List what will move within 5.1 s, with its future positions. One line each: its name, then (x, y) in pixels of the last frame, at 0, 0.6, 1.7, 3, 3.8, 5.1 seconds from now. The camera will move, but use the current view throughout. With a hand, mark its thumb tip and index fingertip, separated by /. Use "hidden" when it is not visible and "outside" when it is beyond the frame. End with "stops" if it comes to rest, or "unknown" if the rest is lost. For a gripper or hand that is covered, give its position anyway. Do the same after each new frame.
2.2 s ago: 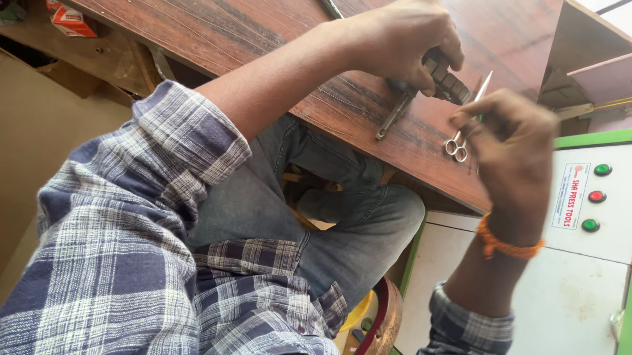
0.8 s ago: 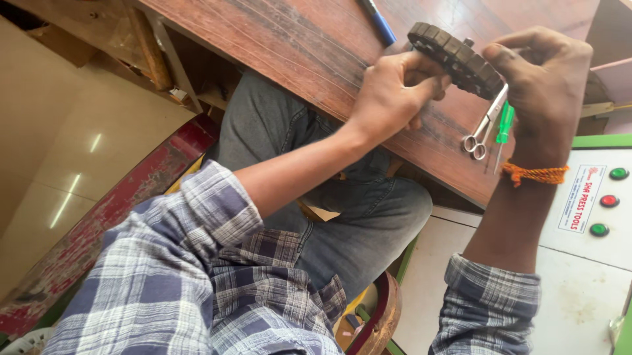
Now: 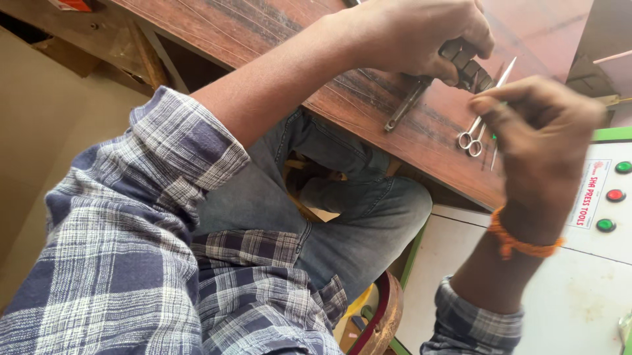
dark slotted motor stator with metal shaft: (458, 61) (448, 66) (455, 71) (445, 61) (457, 65) (445, 55)
left hand: (447, 83)/(481, 48) (413, 107)/(407, 100) (457, 67)/(527, 23) (429, 97)/(422, 85) (446, 68)/(477, 36) (425, 109)/(423, 99)
right hand: (480, 105)/(484, 102) (439, 153)/(443, 144) (530, 46)/(534, 46) (493, 107)/(506, 105) (516, 52)/(527, 54) (490, 144)/(494, 139)

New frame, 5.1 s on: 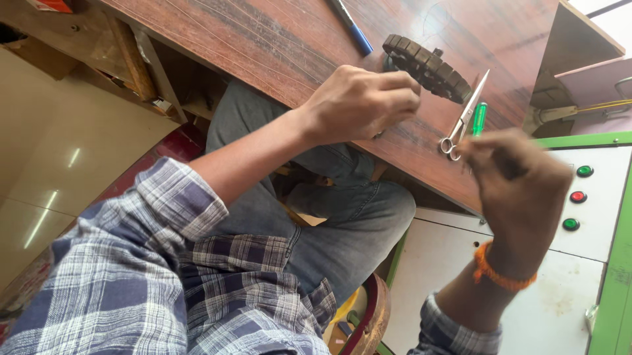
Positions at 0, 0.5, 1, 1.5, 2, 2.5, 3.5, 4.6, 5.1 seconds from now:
dark slotted motor stator with metal shaft: (428, 68) (428, 69) (442, 71) (435, 69) (437, 77) (425, 69) (444, 83) (437, 74) (426, 67)
left hand: (411, 116)/(408, 107) (415, 87)/(415, 82) (443, 67)/(517, 26) (429, 75)/(466, 42) (419, 94)/(442, 102) (422, 107)/(420, 99) (453, 72)/(516, 35) (402, 106)/(395, 103) (423, 91)/(420, 83)
right hand: (469, 148)/(473, 144) (459, 44)/(465, 42) (513, 69)/(515, 75) (489, 121)/(486, 125) (392, 144)/(394, 139) (468, 93)/(476, 97) (497, 75)/(501, 73) (417, 157)/(420, 148) (454, 47)/(455, 45)

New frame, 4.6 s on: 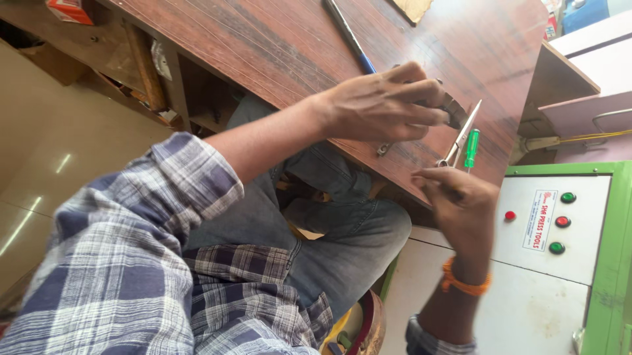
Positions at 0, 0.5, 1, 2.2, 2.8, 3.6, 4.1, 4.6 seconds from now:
dark slotted motor stator with metal shaft: (439, 102) (429, 95) (444, 103) (431, 97) (431, 98) (441, 104) (437, 108) (430, 110)
left hand: (406, 129)/(399, 126) (426, 117)/(423, 109) (449, 110)/(461, 82) (423, 136)/(412, 127) (430, 101)/(425, 96) (431, 112)/(446, 101) (425, 114)/(449, 101) (423, 113)/(446, 102)
right hand: (419, 177)/(422, 168) (455, 79)/(456, 77) (478, 100)/(481, 102) (467, 144)/(475, 141) (462, 85)/(469, 84) (454, 144)/(460, 147) (470, 143)/(470, 139) (408, 147)/(409, 145)

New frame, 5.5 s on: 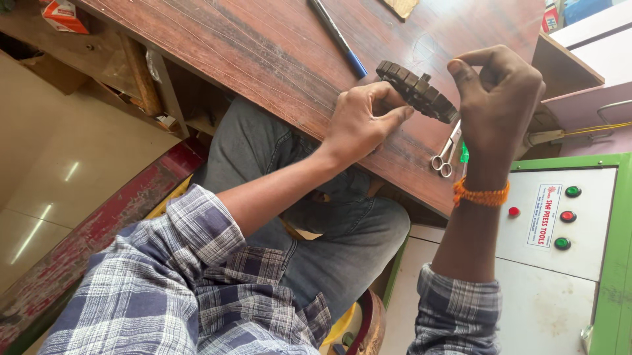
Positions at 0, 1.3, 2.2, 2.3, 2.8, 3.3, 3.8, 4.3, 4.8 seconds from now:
dark slotted motor stator with metal shaft: (417, 92) (427, 98) (422, 94) (423, 90) (416, 92) (429, 105) (427, 100) (421, 96) (415, 93)
left hand: (406, 110)/(400, 114) (423, 110)/(456, 81) (401, 116)/(411, 114) (395, 132)/(406, 129) (409, 110)/(407, 100) (426, 98)/(428, 78) (424, 111)/(481, 61) (400, 134)/(399, 128) (405, 111)/(405, 109)
right hand: (455, 65)/(462, 60) (477, 110)/(480, 116) (395, 171)/(394, 166) (399, 187)/(401, 181) (446, 72)/(452, 70) (470, 100)/(472, 101) (452, 158)/(447, 154) (414, 164)/(419, 158) (438, 77)/(442, 74)

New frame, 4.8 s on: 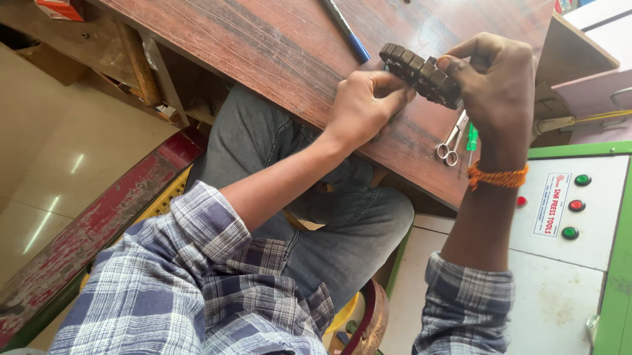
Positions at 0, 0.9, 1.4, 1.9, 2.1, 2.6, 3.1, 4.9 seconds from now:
dark slotted motor stator with metal shaft: (421, 75) (433, 81) (430, 76) (423, 75) (426, 73) (437, 80) (431, 85) hidden
left hand: (410, 94)/(410, 91) (428, 84)/(470, 49) (398, 111)/(396, 102) (407, 92)/(405, 94) (411, 80)/(411, 74) (427, 83)/(479, 42) (401, 102)/(426, 98) unknown
right hand: (445, 56)/(450, 54) (461, 127)/(461, 124) (405, 148)/(411, 141) (449, 48)/(456, 48) (452, 63)/(460, 63) (500, 100)/(506, 102) (389, 138)/(396, 134) (398, 128)/(396, 123)

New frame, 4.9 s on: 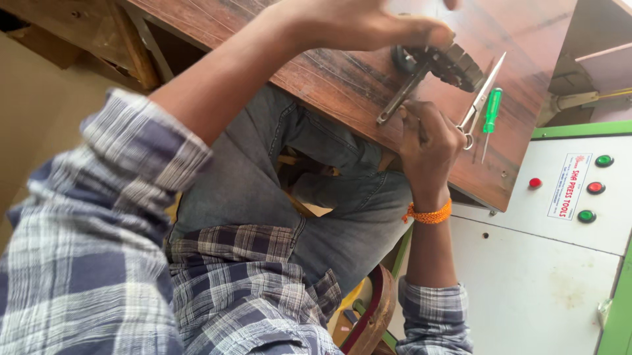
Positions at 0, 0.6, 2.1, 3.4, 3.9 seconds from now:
right hand: (410, 111)/(409, 105) (412, 122)/(414, 120) (479, 36)/(481, 37) (476, 74)/(489, 80) (479, 50)/(483, 49)

